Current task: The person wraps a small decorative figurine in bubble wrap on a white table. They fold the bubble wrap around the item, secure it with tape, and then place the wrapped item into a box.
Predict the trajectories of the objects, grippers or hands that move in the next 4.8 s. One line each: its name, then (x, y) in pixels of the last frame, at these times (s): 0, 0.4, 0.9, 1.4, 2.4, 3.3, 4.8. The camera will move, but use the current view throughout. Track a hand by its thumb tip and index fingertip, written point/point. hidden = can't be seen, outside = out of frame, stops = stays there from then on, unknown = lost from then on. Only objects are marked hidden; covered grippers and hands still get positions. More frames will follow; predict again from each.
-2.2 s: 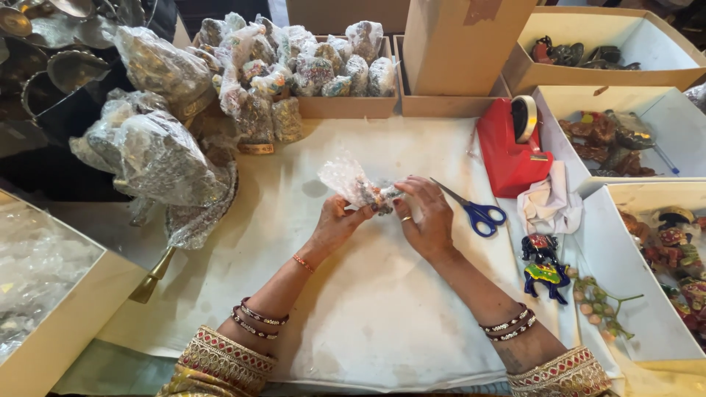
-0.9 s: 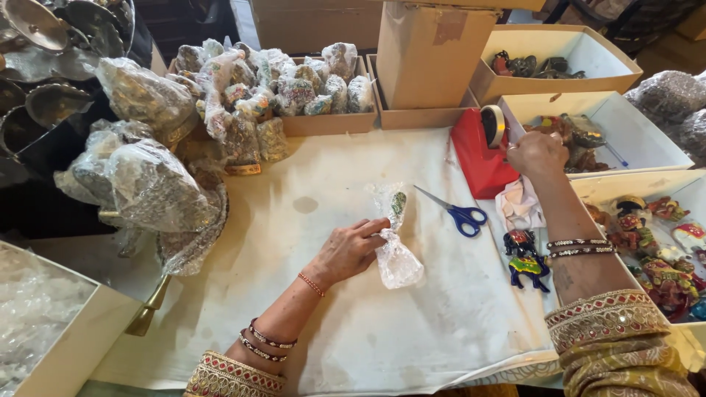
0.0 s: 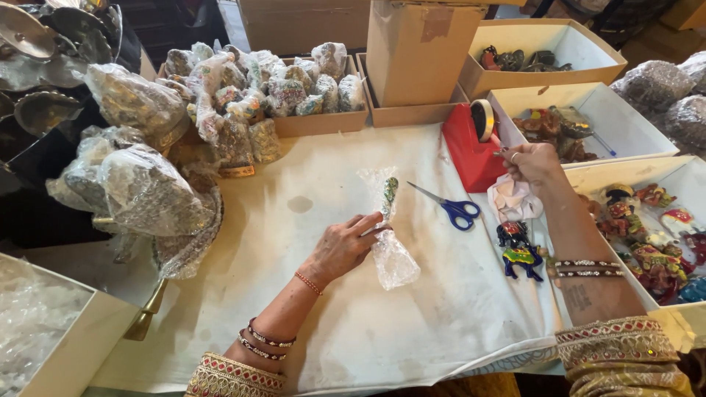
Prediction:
small painted figurine in bubble wrap: (388, 226) (387, 223) (387, 219) (391, 213) (396, 221) (394, 219) (389, 211)
strip of clear tape: (499, 146) (500, 152) (506, 157) (437, 202) (397, 227) (395, 227) hidden
right hand: (508, 155)/(504, 156) (503, 161)/(504, 165) (505, 160)/(506, 166) (452, 213)/(439, 199) (400, 228)/(402, 236) (399, 228)/(401, 228) (410, 220)/(392, 225)

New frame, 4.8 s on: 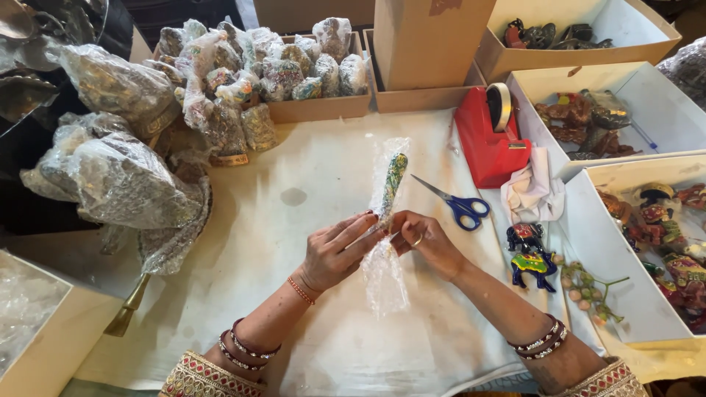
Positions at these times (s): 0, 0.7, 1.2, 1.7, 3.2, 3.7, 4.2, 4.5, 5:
small painted figurine in bubble wrap: (386, 216) (417, 192) (409, 202) (401, 206) (352, 207) (357, 212) (355, 212) (350, 211) (345, 213)
left hand: (361, 240)/(383, 228) (358, 225)/(374, 206) (372, 243)/(403, 228) (372, 255)/(383, 246) (377, 232)/(364, 205) (379, 234)/(376, 204) (376, 231)/(369, 216) (375, 229)/(366, 214) (373, 226)/(368, 218)
right hand: (410, 227)/(391, 230) (411, 212)/(406, 207) (413, 207)/(406, 214) (400, 216)/(400, 220) (387, 233)/(384, 227) (390, 236)/(393, 228) (378, 253)/(386, 227) (442, 203)/(482, 156) (403, 227)/(416, 195)

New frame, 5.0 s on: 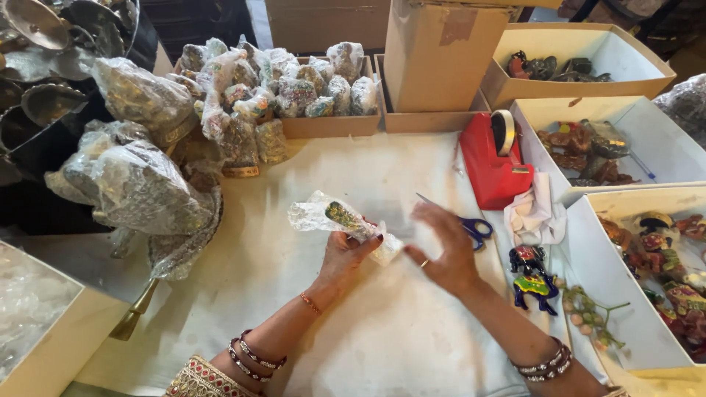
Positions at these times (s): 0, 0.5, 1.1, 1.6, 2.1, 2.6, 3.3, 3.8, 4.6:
small painted figurine in bubble wrap: (352, 224) (352, 226) (368, 234) (370, 237) (382, 221) (384, 242) (386, 236) (391, 234) (395, 233)
left hand: (379, 237)/(373, 229) (379, 235)/(382, 229) (381, 241)/(385, 229) (386, 248)/(387, 234) (360, 219)/(356, 217) (385, 245)/(384, 222) (381, 238)/(375, 236) (394, 249)/(386, 247) (391, 245)/(381, 245)
right hand: (409, 239)/(422, 208) (387, 261)/(392, 232) (401, 239)/(400, 230) (399, 243)/(394, 227) (418, 229)/(417, 213) (405, 246)/(399, 232) (405, 234)/(403, 215) (407, 232)/(406, 215) (403, 236)/(405, 215)

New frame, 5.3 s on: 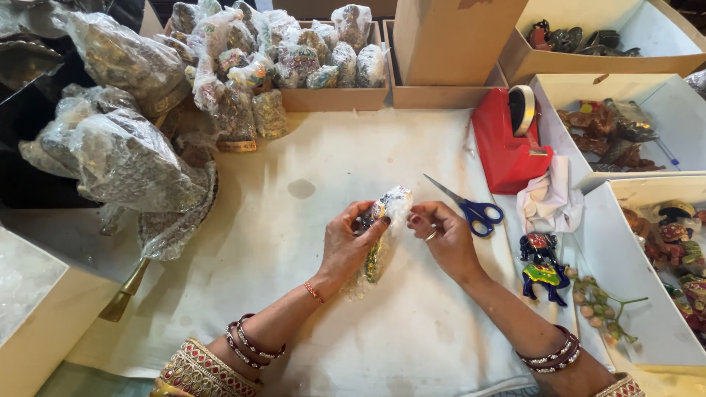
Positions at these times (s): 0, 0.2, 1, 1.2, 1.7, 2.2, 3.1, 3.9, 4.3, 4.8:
small painted figurine in bubble wrap: (382, 224) (382, 225) (387, 228) (385, 232) (389, 236) (389, 236) (388, 234) (367, 214) (380, 227) (381, 206)
left hand: (386, 221)/(379, 207) (388, 220)/(379, 207) (391, 231)/(385, 210) (390, 228)/(389, 213) (389, 230)/(377, 208) (397, 234)/(394, 221) (390, 232)/(394, 219) (363, 203)/(374, 198) (374, 225)/(387, 216) (364, 210)/(358, 198)
right hand: (415, 220)/(415, 213) (411, 225)/(409, 222) (404, 230)/(402, 226) (405, 224)/(412, 212) (397, 232)/(398, 217) (402, 225)/(404, 217) (399, 227)/(399, 213) (406, 218)/(397, 213) (402, 225)/(396, 221) (418, 234)/(403, 213)

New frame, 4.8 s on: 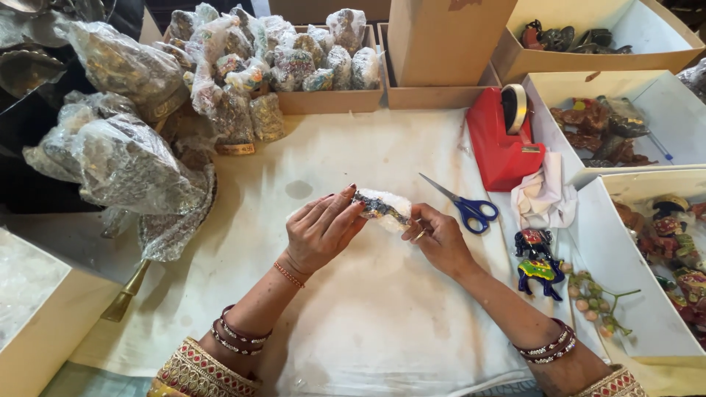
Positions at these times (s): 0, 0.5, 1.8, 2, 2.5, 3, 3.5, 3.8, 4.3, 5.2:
small painted figurine in bubble wrap: (381, 208) (391, 224) (420, 198) (418, 198) (402, 225) (395, 233) (388, 237) (389, 240) (385, 237) (380, 237)
left hand: (364, 212)/(358, 200) (384, 236)/(367, 194) (378, 224)/(381, 210) (366, 210)/(366, 199) (392, 244)/(395, 217) (396, 242)/(392, 212) (393, 235)/(390, 217) (390, 232)/(393, 219) (387, 229)/(389, 215) (382, 229)/(383, 216)
right hand: (418, 236)/(403, 216) (408, 237)/(410, 195) (447, 188)/(449, 179) (448, 187)/(453, 178) (410, 218)/(416, 210) (403, 229)/(407, 213) (403, 228)/(404, 203) (401, 227)/(402, 210) (397, 231)/(398, 216) (455, 210)/(445, 193)

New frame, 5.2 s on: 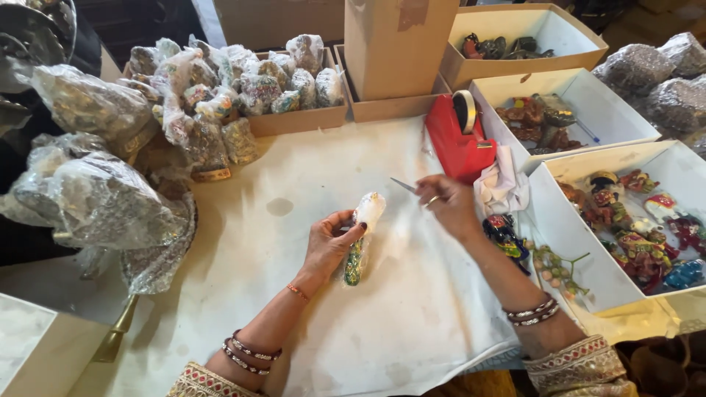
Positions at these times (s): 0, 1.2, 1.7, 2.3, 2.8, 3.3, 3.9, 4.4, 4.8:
strip of clear tape: hidden (476, 129) (481, 132) (483, 154) (484, 155) (482, 166) (371, 226) stops
right hand: (427, 201)/(416, 187) (480, 135)/(476, 138) (488, 138)/(486, 141) (481, 158)/(479, 162) (483, 155)/(487, 161) (484, 156)/(484, 153) (372, 229)/(373, 234) stops

